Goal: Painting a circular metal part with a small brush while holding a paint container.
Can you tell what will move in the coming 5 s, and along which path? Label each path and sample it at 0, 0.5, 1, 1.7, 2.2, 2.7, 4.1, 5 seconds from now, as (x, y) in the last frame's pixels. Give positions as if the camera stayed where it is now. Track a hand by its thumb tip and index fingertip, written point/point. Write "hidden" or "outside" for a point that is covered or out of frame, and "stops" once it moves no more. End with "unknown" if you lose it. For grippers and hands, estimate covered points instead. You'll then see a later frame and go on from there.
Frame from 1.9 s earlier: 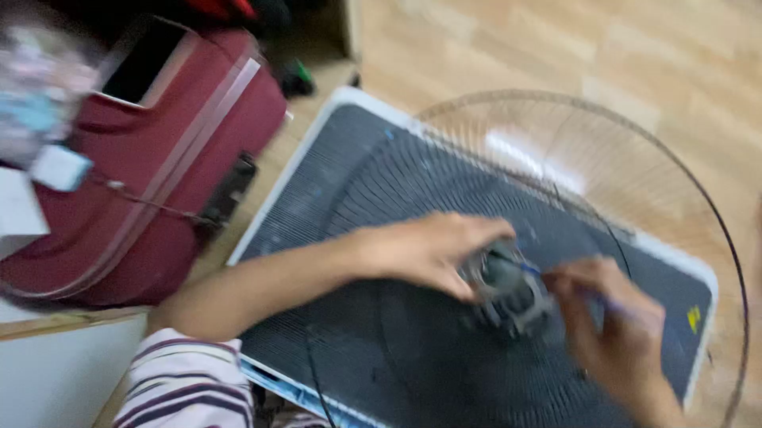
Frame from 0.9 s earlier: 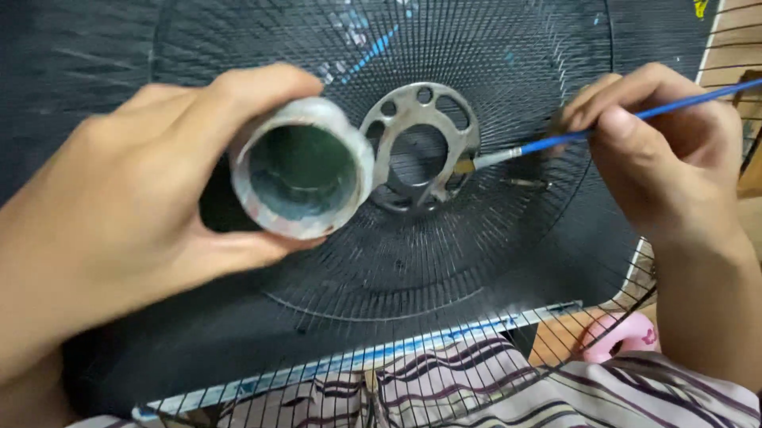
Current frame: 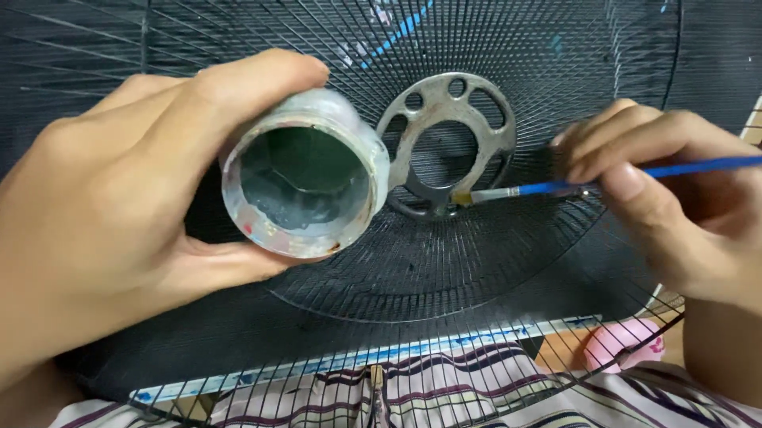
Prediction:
small clear jar of dark green paint: (306, 176) (307, 171) (309, 172) (303, 170) (300, 166) (297, 161) (303, 157) (319, 207)
small blue-handled paintbrush: (625, 177) (612, 199) (645, 168) (647, 191) (663, 192) (697, 163) (720, 135) (506, 374)
right hand: (610, 175)/(583, 176) (596, 197)/(564, 196) (621, 174)/(590, 170) (627, 200)/(593, 195) (634, 192)/(600, 183) (681, 162)/(649, 160) (717, 126)/(689, 126) (401, 311)/(394, 288)

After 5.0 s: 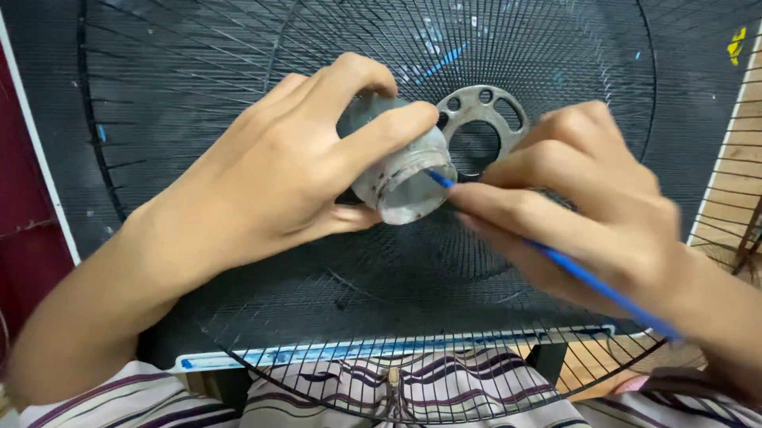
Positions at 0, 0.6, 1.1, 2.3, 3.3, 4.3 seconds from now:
small clear jar of dark green paint: (395, 160) (389, 129) (378, 125) stops
small blue-handled paintbrush: (536, 245) (685, 97) (689, 89) (651, 142) (664, 139) (623, 155)
left hand: (375, 204)/(423, 113) (392, 202)/(401, 74) (379, 194)/(383, 65) stops
right hand: (461, 208)/(457, 191) (683, 94)/(646, 98) (675, 84)/(648, 93) (622, 147)/(597, 153) (652, 131)/(625, 137) (579, 155)/(558, 156)

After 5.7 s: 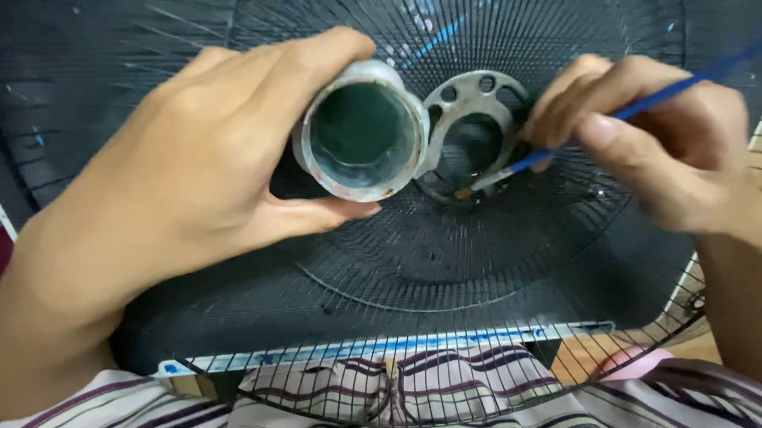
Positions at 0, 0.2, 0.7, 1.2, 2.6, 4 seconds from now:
small blue-handled paintbrush: (613, 118) (622, 112) (606, 119) (604, 117) (621, 114) (579, 137)
right hand: (582, 123)/(553, 131) (584, 120)/(564, 133) (579, 118)/(552, 122) (579, 121)/(547, 124) (578, 123)/(553, 136) (541, 150)/(515, 153)

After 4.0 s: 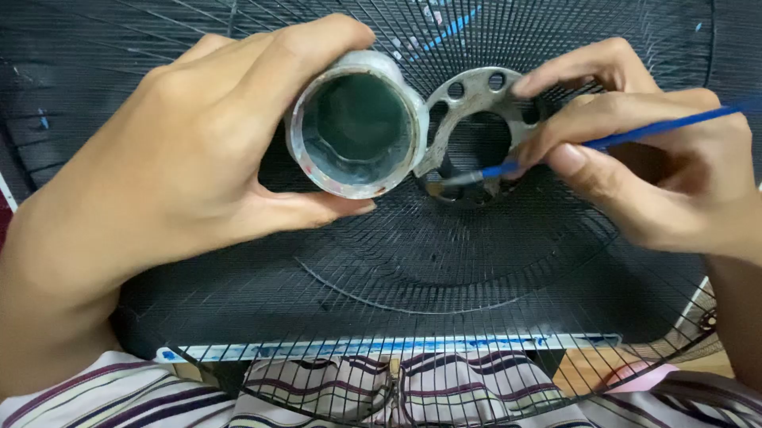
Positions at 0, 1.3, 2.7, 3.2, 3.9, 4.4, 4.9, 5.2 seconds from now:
small clear jar of dark green paint: (357, 125) (349, 129) (356, 128) (408, 151) (386, 148) (360, 120) stops
small blue-handled paintbrush: (595, 144) (611, 147) (591, 145) (598, 249) (660, 144) (631, 114) (626, 116) (623, 120)
left hand: (365, 210)/(362, 49) (366, 208)/(364, 47) (369, 212)/(365, 48) (370, 183)/(405, 105) (407, 197)/(384, 68) (380, 207)/(356, 47) (376, 207)/(355, 45) (375, 207)/(354, 41)
right hand: (554, 156)/(526, 158) (573, 157)/(546, 173) (558, 156)/(522, 158) (577, 279)/(536, 255) outside/(683, 150) (605, 111)/(572, 129) (596, 120)/(559, 128) (593, 123)/(561, 134)

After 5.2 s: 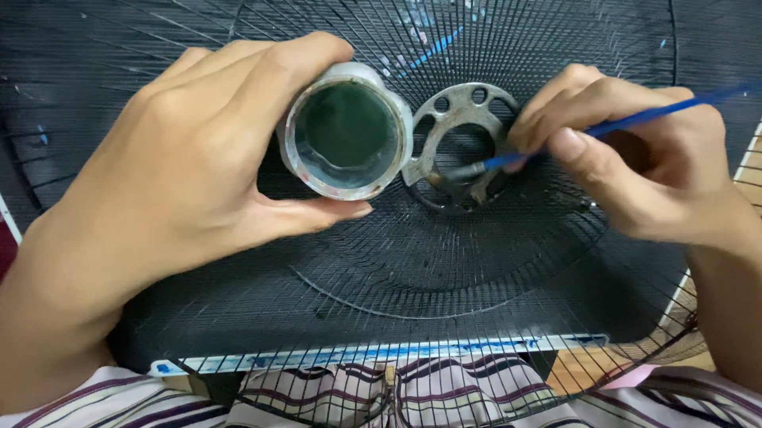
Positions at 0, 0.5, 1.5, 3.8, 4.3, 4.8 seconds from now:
small clear jar of dark green paint: (345, 131) (346, 135) (359, 131) (437, 410) (437, 410) hidden
small blue-handled paintbrush: (595, 131) (589, 128) (616, 127) outside hidden hidden
right hand: (557, 136)/(531, 146) (557, 138)/(530, 143) (584, 134)/(559, 152) unknown

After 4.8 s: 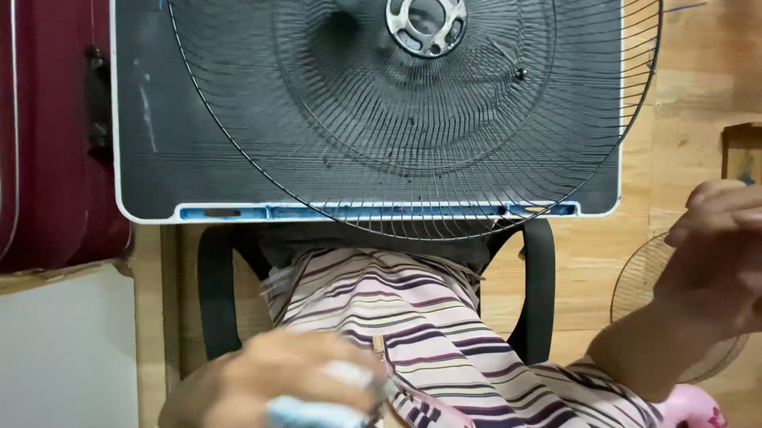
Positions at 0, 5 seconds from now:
small white and light-blue packet: (319, 404) (217, 41)
left hand: outside/(362, 417) (363, 36)/outside
right hand: (750, 250)/(709, 232) outside

